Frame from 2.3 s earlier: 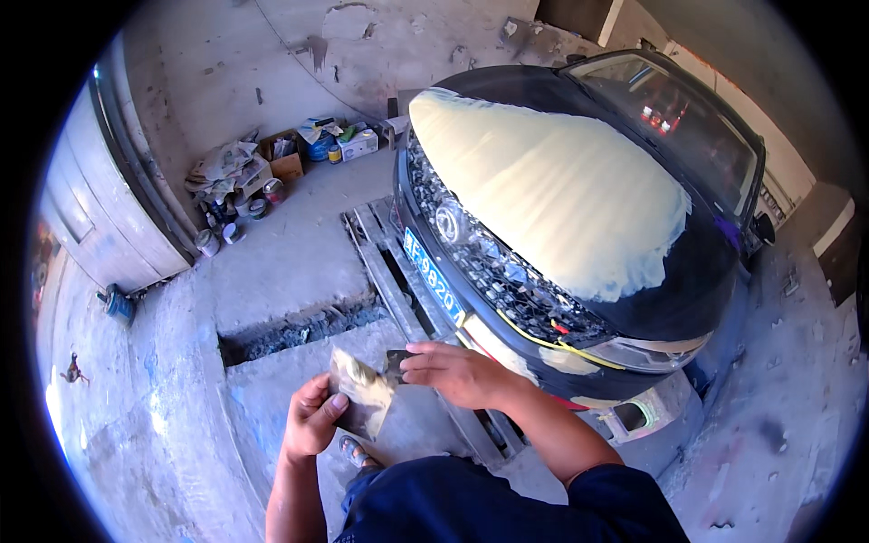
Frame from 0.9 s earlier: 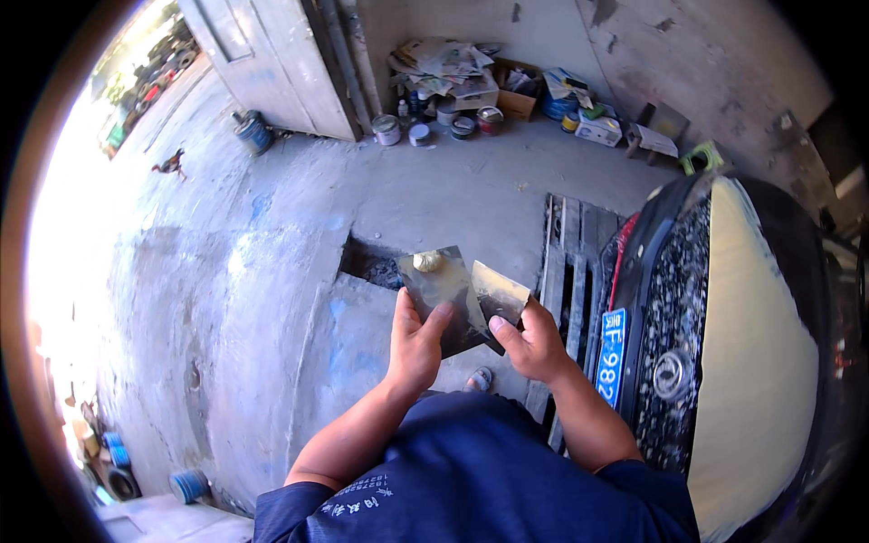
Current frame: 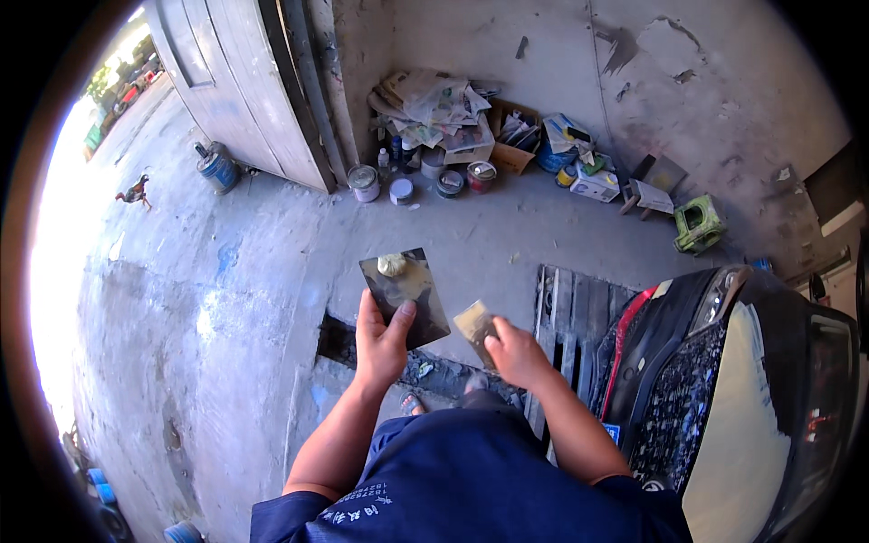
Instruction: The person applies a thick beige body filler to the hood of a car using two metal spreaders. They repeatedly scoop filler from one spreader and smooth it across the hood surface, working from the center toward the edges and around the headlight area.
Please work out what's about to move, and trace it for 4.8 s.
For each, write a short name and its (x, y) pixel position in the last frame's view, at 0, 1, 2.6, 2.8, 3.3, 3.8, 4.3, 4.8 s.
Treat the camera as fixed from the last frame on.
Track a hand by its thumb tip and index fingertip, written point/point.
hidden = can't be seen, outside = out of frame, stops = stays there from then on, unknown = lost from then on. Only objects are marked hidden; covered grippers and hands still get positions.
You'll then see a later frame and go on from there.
filler-smeared metal spreader: (405, 297) (427, 164) (369, 209) (363, 206) (363, 207) (361, 206) (364, 202) (372, 195)
dark metal spreader with a pale edge: (478, 333) (420, 142) (361, 199) (354, 195) (355, 197) (353, 196) (356, 190) (374, 187)
small round pale can lid: (402, 189) (402, 189) (402, 189) (402, 189) (397, 191) (395, 181) (363, 173) (361, 169)
left hand: (410, 302)/(400, 281) (422, 154)/(423, 152) (367, 209)/(366, 209) (362, 206)/(359, 205) (362, 207)/(356, 207) (360, 207)/(356, 206) (363, 201)/(360, 201) (371, 195)/(368, 192)
right hand: (491, 341)/(492, 323) (429, 137)/(420, 139) (414, 182)/(412, 183) (406, 188)/(404, 190) (399, 203)/(390, 189) (397, 185)/(397, 181) (378, 168)/(379, 172) (376, 181)/(369, 182)

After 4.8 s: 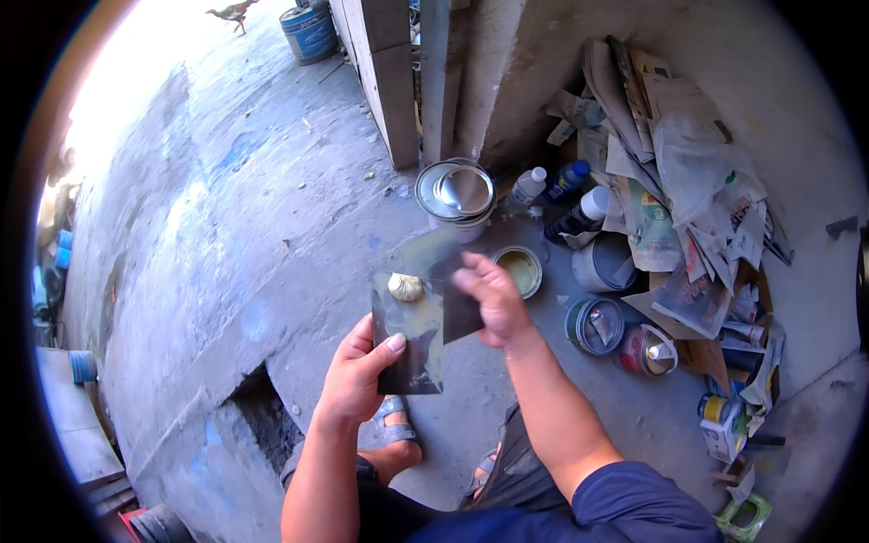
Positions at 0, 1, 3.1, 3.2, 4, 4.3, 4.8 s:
filler-smeared metal spreader: (407, 334) (447, 354) (440, 306) (446, 308) (450, 337) (417, 341) (369, 360)
dark metal spreader with a pale edge: (445, 282) (483, 307) (506, 350) (506, 349) (482, 300) (407, 287) (349, 305)
left hand: (401, 337)/(408, 308) (428, 371)/(444, 346) (438, 319)/(430, 294) (446, 321)/(440, 297) (440, 338)/(445, 321) (407, 341)/(412, 327) (360, 364)/(364, 350)
right hand: (461, 274)/(445, 257) (495, 309)/(499, 267) (528, 354)/(515, 330) (521, 357)/(510, 333) (490, 313)/(486, 298) (477, 245)/(477, 247) (485, 208)/(506, 208)

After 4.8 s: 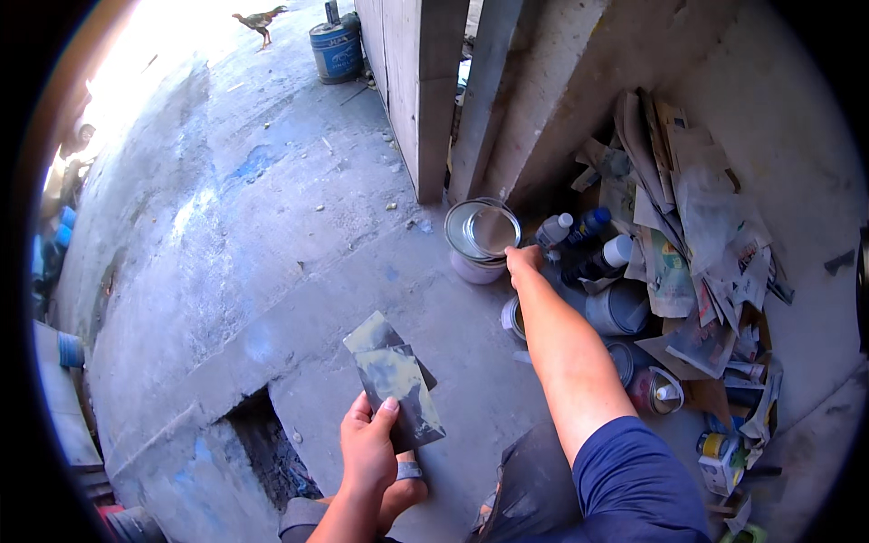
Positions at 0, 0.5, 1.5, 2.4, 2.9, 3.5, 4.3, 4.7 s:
filler-smeared metal spreader: (401, 396) (401, 395) (421, 389) (403, 397) (386, 404) (387, 401) (370, 426) hidden
dark metal spreader with a pale edge: (383, 339) (387, 339) (414, 332) (401, 340) (386, 344) (379, 339) (379, 334) hidden
small round pale can lid: (492, 229) (552, 244) (536, 309) stops
large round silver can lid: (466, 228) (466, 228) (466, 228) (466, 228) (466, 228) (485, 228) (492, 224) (492, 224)
left hand: (392, 400)/(395, 386) (393, 398)/(397, 384) (413, 391)/(417, 378) (395, 401)/(395, 383) (379, 409)/(377, 388) (382, 409)/(382, 389) (350, 436)/(366, 397) unknown
right hand: (509, 249)/(528, 250) (571, 256)/(571, 254) (522, 341)/(530, 319) (558, 256)/(561, 276) (540, 276)/(539, 286) (476, 257)/(474, 254) (412, 376)/(394, 360) unknown

